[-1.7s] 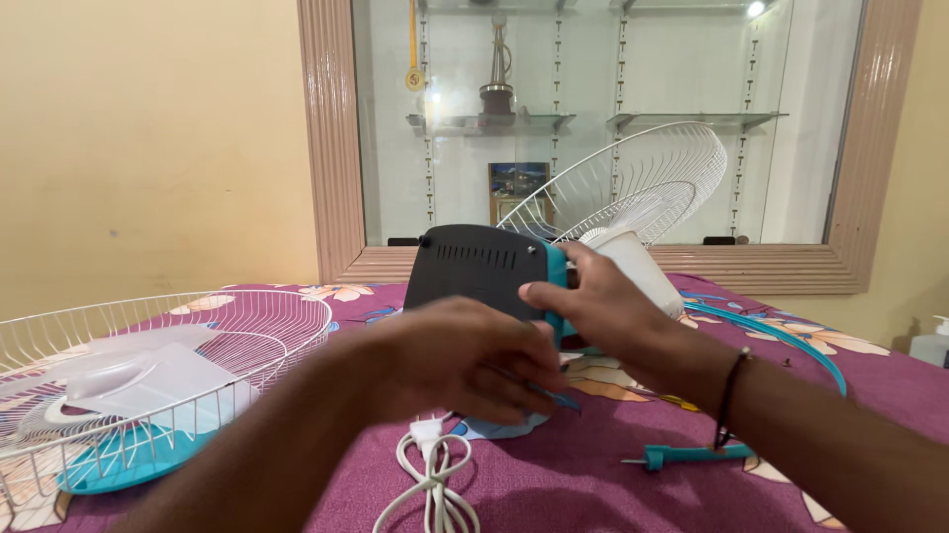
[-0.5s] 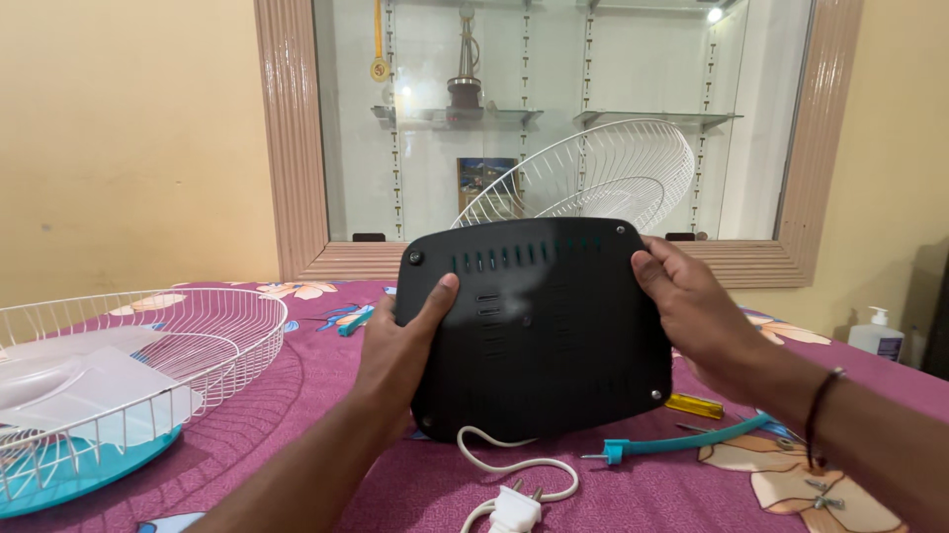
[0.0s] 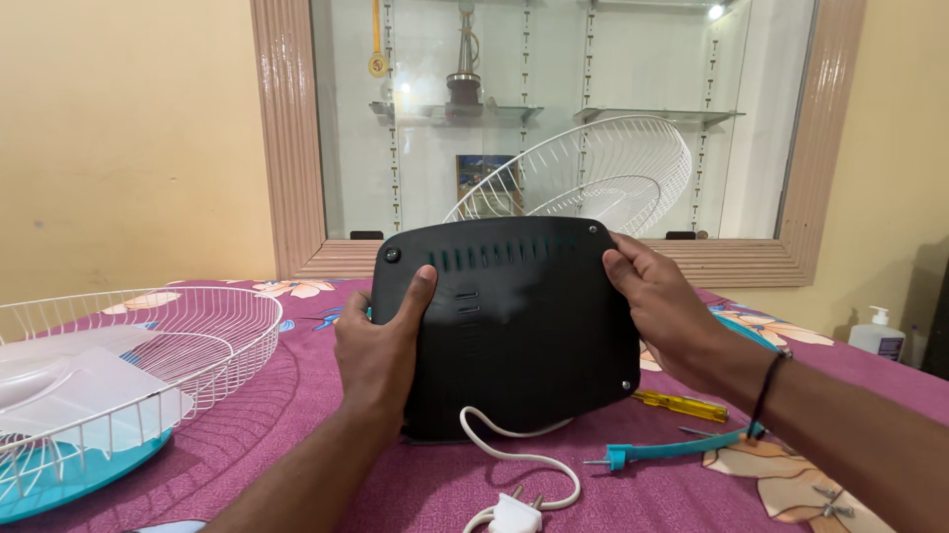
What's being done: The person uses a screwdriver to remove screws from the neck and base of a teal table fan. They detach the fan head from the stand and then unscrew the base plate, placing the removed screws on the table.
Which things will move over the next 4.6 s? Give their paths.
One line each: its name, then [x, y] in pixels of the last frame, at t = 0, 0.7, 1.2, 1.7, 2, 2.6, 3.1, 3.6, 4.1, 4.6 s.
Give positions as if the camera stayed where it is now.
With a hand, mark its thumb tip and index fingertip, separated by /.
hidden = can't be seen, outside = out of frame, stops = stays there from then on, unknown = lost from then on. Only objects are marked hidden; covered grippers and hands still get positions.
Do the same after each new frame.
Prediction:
yellow screwdriver: [670, 401] [670, 401] [670, 401] [648, 389] [651, 371] [689, 276] [702, 274] [698, 271] [691, 252] [660, 262]
left hand: [430, 274]/[405, 298] [373, 274]/[374, 301] [381, 270]/[351, 274] [322, 304]/[335, 327] [323, 302]/[332, 324] [391, 202]/[370, 194] [582, 227]/[547, 145] [597, 283]/[545, 220] [598, 269]/[540, 226] [593, 257]/[541, 230]
right hand: [604, 251]/[572, 242] [617, 309]/[617, 276] [672, 346]/[670, 340] [655, 408]/[656, 383] [671, 383]/[669, 386] [710, 309]/[702, 291] [722, 294]/[693, 291] [688, 311]/[685, 287] [682, 270]/[674, 249] [646, 272]/[629, 261]

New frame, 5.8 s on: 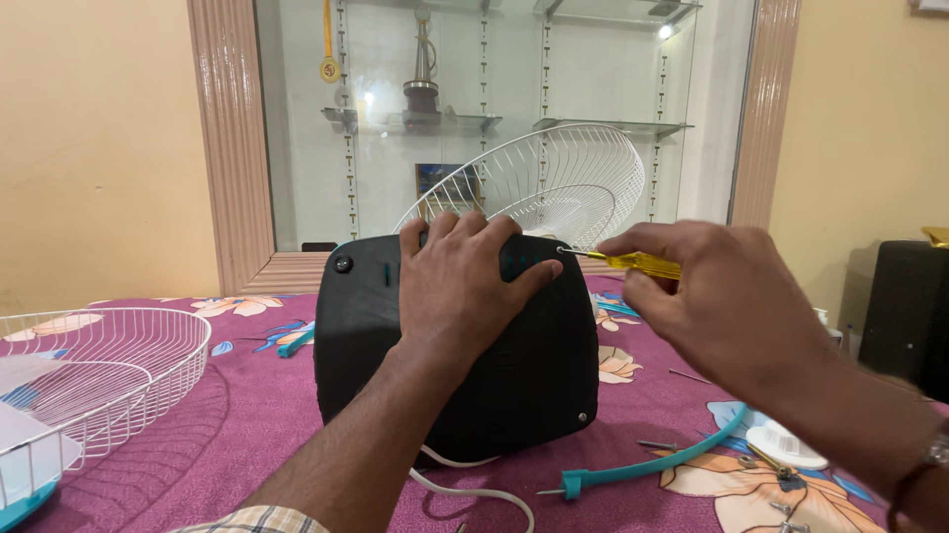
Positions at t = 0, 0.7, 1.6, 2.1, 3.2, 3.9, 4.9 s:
yellow screwdriver: [629, 262] [661, 263] [625, 280] [628, 252] [625, 284] [631, 273] [677, 333]
right hand: [618, 274]/[602, 240] [664, 256]/[648, 276] [632, 275]/[638, 290] [606, 267]/[592, 255] [647, 268]/[630, 285] [636, 270]/[637, 268] [663, 342]/[665, 342]

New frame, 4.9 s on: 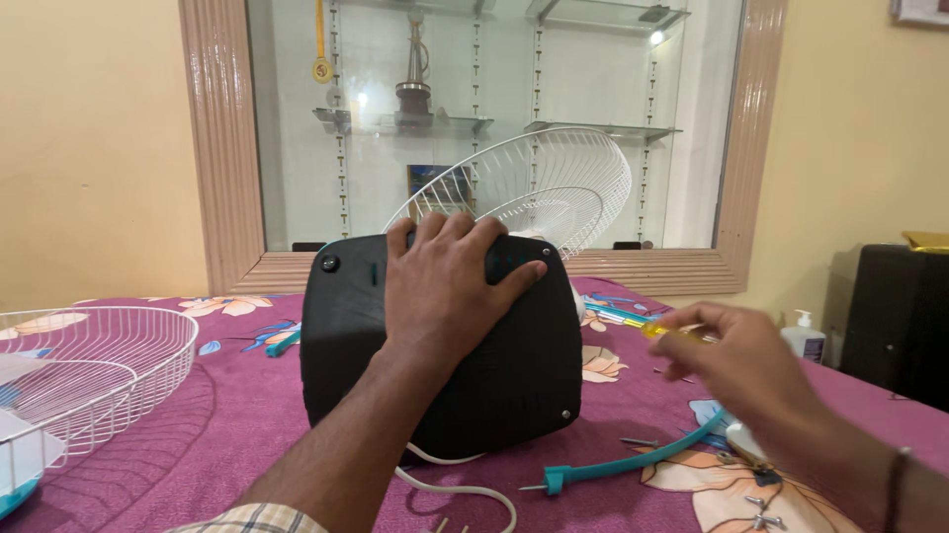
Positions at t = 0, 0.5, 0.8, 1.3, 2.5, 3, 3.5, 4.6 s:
yellow screwdriver: [660, 332] [630, 408] [642, 417] stops
small silver screw: [546, 252] [546, 252] [546, 252] [546, 252] [558, 255] [555, 254] [586, 285] [699, 462]
left hand: [542, 270]/[498, 237] [542, 272]/[499, 236] [547, 276]/[502, 237] [552, 275]/[507, 238] [538, 260]/[510, 230] [536, 260]/[508, 230] [536, 260]/[505, 232] [514, 264]/[485, 220]
right hand: [651, 342]/[654, 342] [633, 413]/[639, 403] [629, 391]/[635, 378] [592, 240]/[587, 226] [561, 256]/[569, 255] [560, 256]/[563, 260] [591, 287]/[593, 291] [694, 461]/[699, 460]

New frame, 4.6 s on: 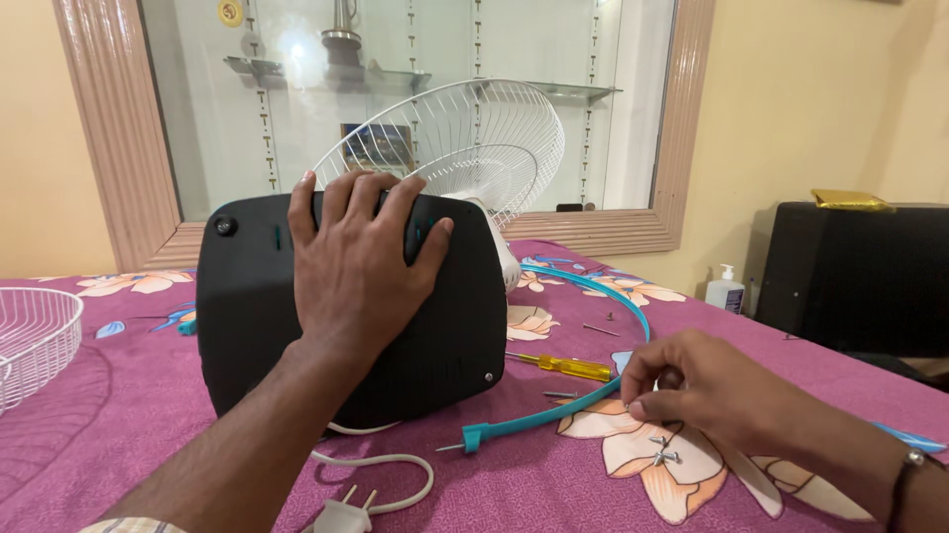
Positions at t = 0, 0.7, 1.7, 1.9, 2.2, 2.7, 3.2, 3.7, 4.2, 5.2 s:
table fan with black base plate: [363, 293] [369, 292] [368, 292] [364, 288] [361, 284] [384, 287] [389, 292] [389, 292] [356, 280] [349, 277]
yellow screwdriver: [560, 364] [560, 364] [560, 358] [570, 311] [576, 281] [550, 280] [548, 279] [541, 283] [487, 308] [512, 281]
left hand: [446, 225]/[416, 179] [447, 228]/[417, 181] [433, 223]/[394, 168] [420, 216]/[392, 163] [420, 227]/[387, 159] [442, 264]/[382, 181] [363, 219]/[342, 220] [441, 358]/[452, 406] [401, 332]/[446, 370] [420, 292]/[443, 316]
right hand: [625, 411]/[630, 409] [628, 378]/[626, 374] [590, 358]/[596, 365] [602, 310]/[599, 329] [610, 295]/[591, 303] [552, 300]/[547, 317] [561, 304]/[557, 312] [558, 304]/[555, 306] [513, 330]/[503, 298] [552, 293]/[541, 280]

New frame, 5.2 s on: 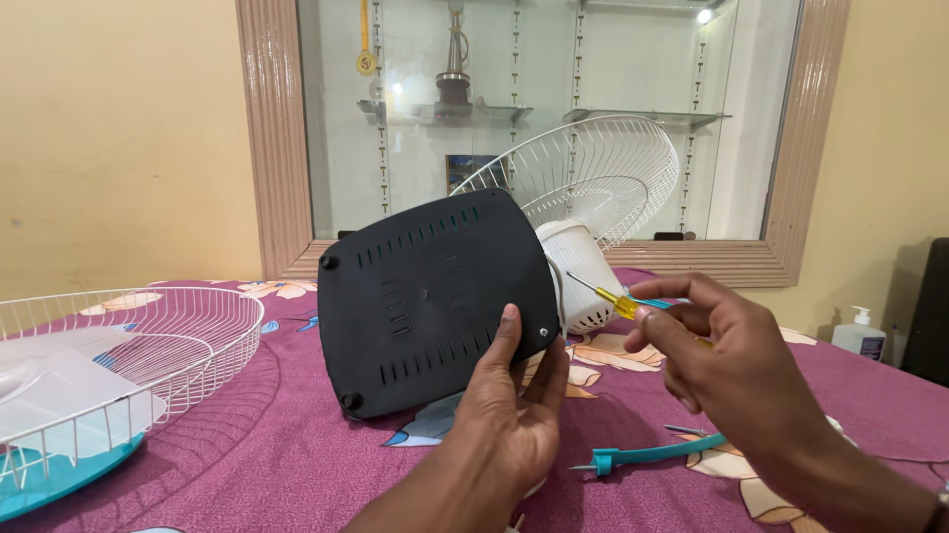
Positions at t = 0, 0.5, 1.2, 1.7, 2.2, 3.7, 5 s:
table fan with black base plate: [448, 292] [465, 267] [473, 264] [460, 256] [470, 250] stops
yellow screwdriver: [630, 309] [650, 312] [675, 319] [661, 332] [639, 359] [623, 368] [634, 354]
small silver screw: [543, 332] [543, 332] [543, 332] [543, 332] [543, 332] [566, 356] [564, 345]
left hand: [508, 308]/[527, 333] [534, 311]/[537, 328] [542, 311]/[543, 329] [526, 307]/[518, 321] [538, 314]/[520, 323] stops
right hand: [644, 319]/[631, 304] [635, 328]/[636, 296] [690, 334]/[676, 317] [670, 339]/[656, 328] [639, 361]/[634, 360] [601, 366]/[602, 358] [647, 338]/[657, 378]

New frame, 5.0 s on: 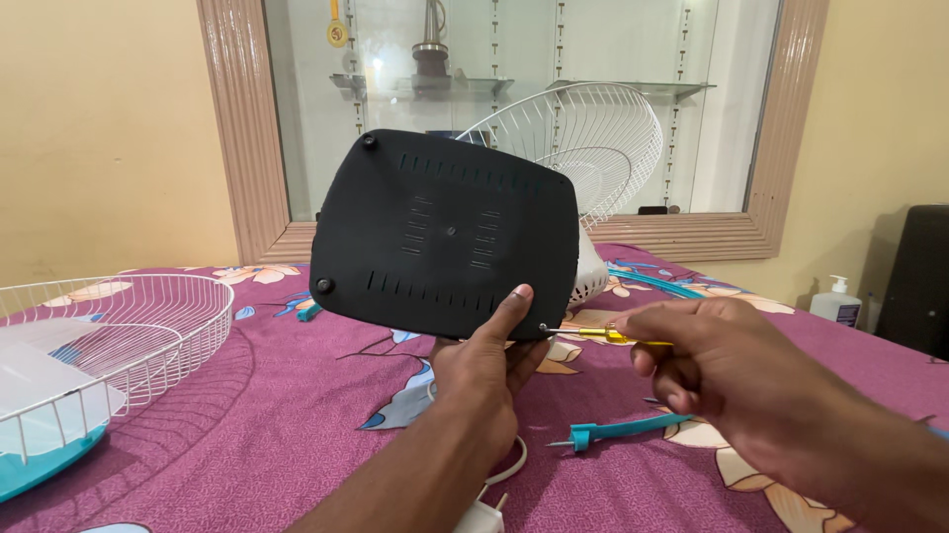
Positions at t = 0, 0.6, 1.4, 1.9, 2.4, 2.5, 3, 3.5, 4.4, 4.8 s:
right hand: [631, 320]/[642, 359] [628, 325]/[644, 346] [572, 356]/[584, 336] [620, 329]/[628, 350] [618, 332]/[623, 352] [615, 332]/[622, 353] [585, 355]/[586, 331] [591, 360]/[592, 334] [627, 322]/[636, 359] [581, 335]/[600, 314]

